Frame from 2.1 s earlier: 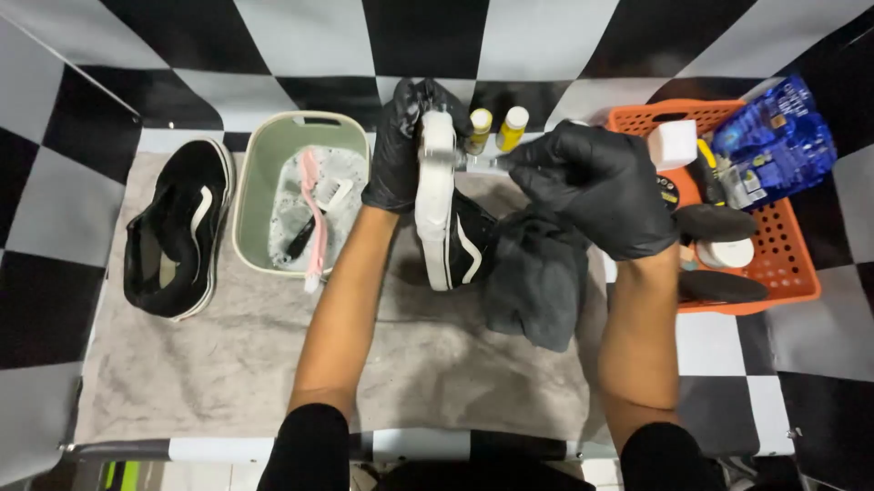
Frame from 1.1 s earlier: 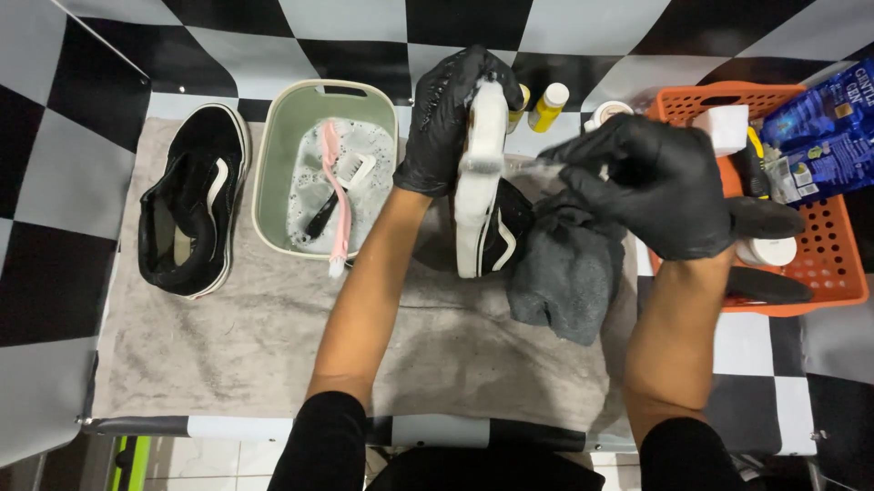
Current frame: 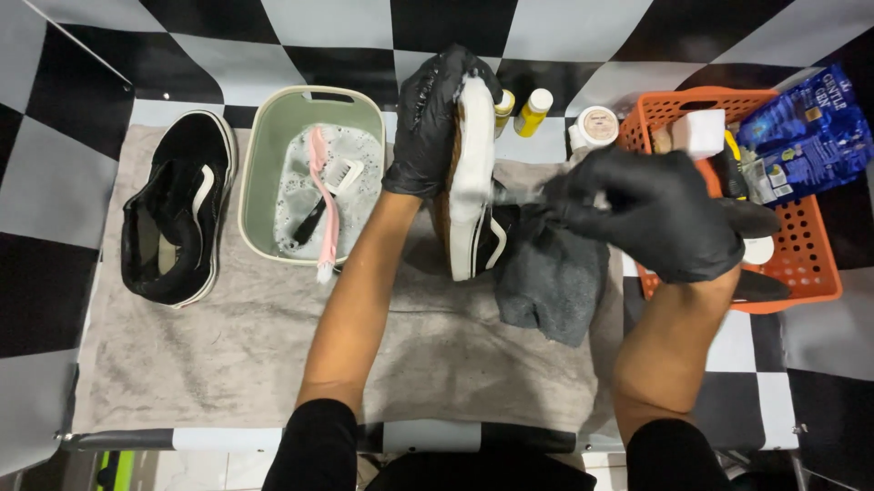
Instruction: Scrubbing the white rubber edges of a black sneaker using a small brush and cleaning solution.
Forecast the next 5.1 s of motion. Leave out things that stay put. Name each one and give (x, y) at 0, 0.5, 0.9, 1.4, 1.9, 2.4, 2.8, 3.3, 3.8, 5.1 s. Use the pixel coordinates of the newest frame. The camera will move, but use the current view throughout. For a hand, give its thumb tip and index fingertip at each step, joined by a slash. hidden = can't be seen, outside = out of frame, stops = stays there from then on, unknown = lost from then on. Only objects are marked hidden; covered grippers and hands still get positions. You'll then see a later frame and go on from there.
black sneaker with white sole: (474, 185) (475, 188) (475, 188) (474, 186) (473, 187) (469, 197) (472, 191) (462, 204) stops
small clear-handled toothbrush: (526, 198) (530, 190) (527, 193) (547, 159) (526, 195) (523, 189) (515, 202) (516, 147) (481, 156) (493, 173)
left hand: (458, 58)/(484, 89) (460, 60)/(490, 94) (459, 57)/(486, 91) (457, 57)/(485, 93) (457, 59)/(488, 97) (470, 82)/(495, 121) (465, 67)/(506, 100) (494, 97)/(507, 116) (473, 115)/(482, 125) (477, 96)/(488, 99)
right hand: (558, 209)/(580, 207) (568, 191)/(589, 196) (569, 198)/(579, 190) (586, 160)/(594, 165) (561, 203)/(584, 200) (556, 188)/(592, 202) (546, 207)/(583, 213) (551, 157)/(568, 164) (485, 155)/(505, 155) (498, 166)/(516, 163)

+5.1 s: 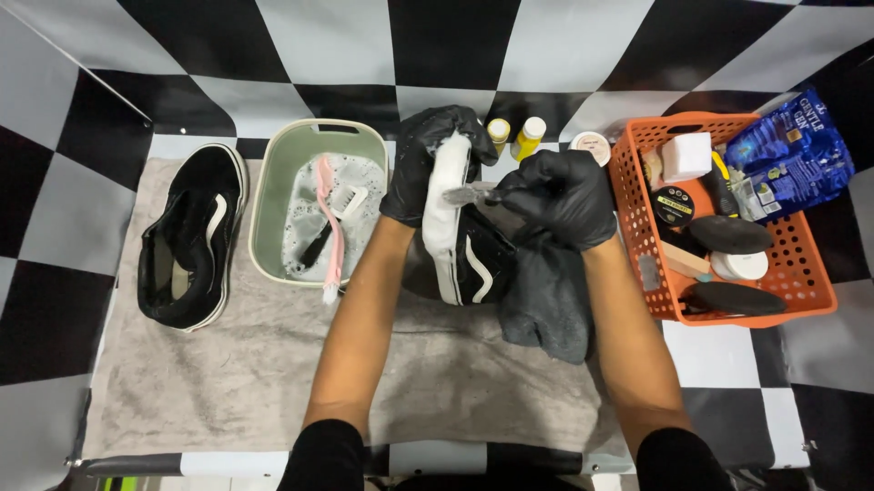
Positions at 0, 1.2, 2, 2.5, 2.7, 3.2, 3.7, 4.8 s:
small clear-handled toothbrush: (489, 195) (503, 155) (509, 191) (517, 149) (517, 157) (500, 196) (502, 188) (517, 161)
left hand: (472, 125)/(483, 127) (471, 119)/(485, 130) (469, 118)/(483, 119) (469, 131)/(481, 112) (472, 128)/(479, 118) (462, 122)/(481, 114) (466, 115)/(490, 116) (465, 100)/(497, 109)
right hand: (493, 189)/(510, 186) (508, 164)/(526, 160) (517, 182)/(538, 180) (524, 157)/(546, 164) (522, 164)/(542, 166) (516, 193)/(541, 190) (519, 187)/(540, 184) (544, 171)/(561, 171)

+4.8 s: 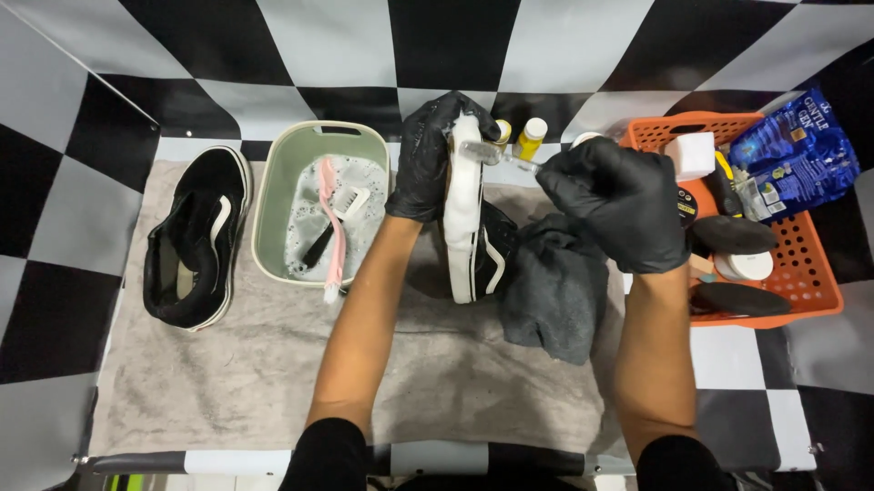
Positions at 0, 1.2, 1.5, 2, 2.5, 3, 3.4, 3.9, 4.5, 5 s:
small clear-handled toothbrush: (516, 162) (515, 232) (503, 219) (510, 170) (500, 207) (514, 166) (507, 175) (501, 190) (514, 162) (521, 159)
left hand: (465, 102)/(497, 110) (472, 96)/(503, 107) (482, 110)/(503, 122) (477, 99)/(500, 95) (468, 93)/(499, 105) (469, 106)/(498, 98) (468, 99)/(495, 98) (470, 97)/(498, 110) stops
right hand: (543, 172)/(561, 172) (535, 237)/(547, 216) (525, 218)/(542, 215) (536, 179)/(549, 173) (526, 205)/(542, 204) (540, 177)/(556, 173) (533, 181)/(548, 177) (527, 208)/(550, 199) (538, 174)/(549, 167) (546, 168)/(557, 156)

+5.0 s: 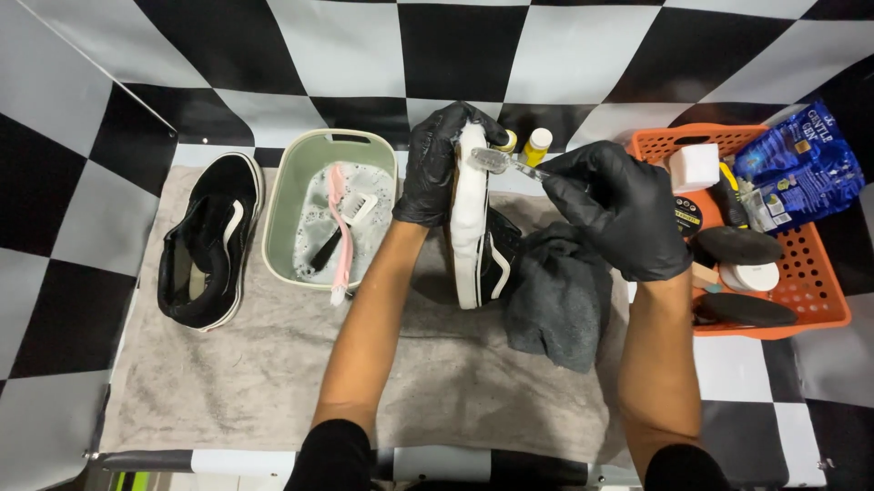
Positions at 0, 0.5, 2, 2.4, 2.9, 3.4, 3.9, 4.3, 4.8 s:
small clear-handled toothbrush: (524, 169) (563, 153) (510, 224) (502, 224) (568, 212) (705, 181) (523, 201) (559, 186) (517, 161)
left hand: (479, 107)/(508, 117) (474, 118)/(498, 135) (474, 108)/(504, 116) (474, 110)/(503, 114) (466, 114)/(495, 136) (472, 107)/(497, 110) (474, 108)/(502, 111) (475, 110)/(501, 112) (467, 109)/(494, 113)
right hand: (548, 178)/(559, 166) (589, 163)/(601, 154) (517, 238)/(537, 227) (515, 230)/(525, 220) (577, 210)/(584, 198) (669, 194)/(684, 176) (548, 209)/(558, 202) (582, 195)/(601, 174) (536, 179)/(549, 175)

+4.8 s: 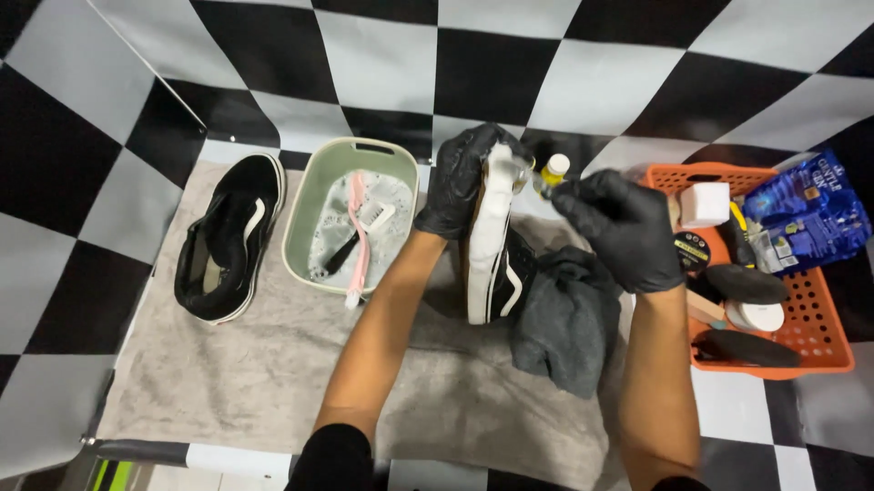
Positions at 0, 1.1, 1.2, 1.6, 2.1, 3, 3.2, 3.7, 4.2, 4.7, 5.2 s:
small clear-handled toothbrush: (538, 183) (528, 219) (532, 207) (535, 205) (530, 217) (541, 191) (540, 184) (528, 210) (524, 219) (535, 197) (531, 230)
left hand: (495, 130)/(520, 135) (504, 131)/(528, 135) (500, 130)/(526, 135) (502, 130)/(527, 138) (501, 131)/(526, 135) (505, 148)/(528, 154) (511, 137)/(537, 146) (504, 130)/(540, 146) (486, 125)/(528, 147) (489, 109)/(545, 141) (481, 106)/(542, 149)
right hand: (555, 201)/(568, 199) (545, 227)/(557, 220) (549, 217)/(565, 211) (549, 218)/(571, 212) (551, 224)/(566, 213) (557, 209)/(570, 204) (558, 202)/(568, 190) (544, 225)/(557, 219) (545, 231)/(557, 226) (555, 209)/(567, 204) (554, 240)/(567, 232)

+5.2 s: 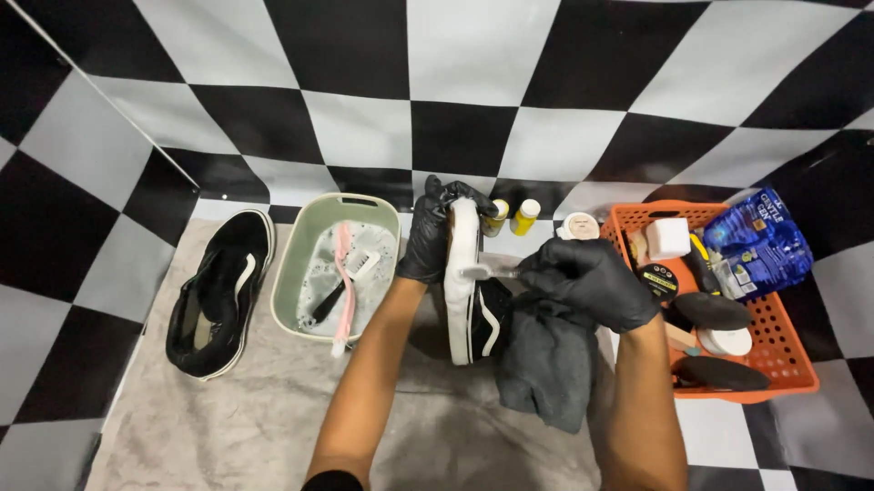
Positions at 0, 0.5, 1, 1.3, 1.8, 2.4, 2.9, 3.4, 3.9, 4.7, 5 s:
small clear-handled toothbrush: (505, 273) (497, 262) (490, 283) (505, 258) (501, 243) (511, 234) (502, 247) (510, 255) (498, 274) (513, 256) (512, 299)
left hand: (448, 169)/(505, 202) (442, 172)/(495, 208) (433, 170)/(485, 201) (438, 170)/(488, 203) (443, 172)/(489, 201) (449, 186)/(488, 202) (452, 185)/(494, 203) (449, 183)/(491, 194) (453, 185)/(491, 191) (469, 190)/(500, 189) (453, 175)/(485, 203)
right hand: (527, 281)/(538, 274) (520, 271)/(528, 264) (512, 286)/(531, 289) (526, 259)/(542, 266) (520, 255)/(533, 249) (525, 242)/(536, 241) (515, 254)/(529, 254) (529, 260)/(544, 260) (520, 273)/(541, 271) (530, 261)/(548, 265) (535, 307)/(533, 291)

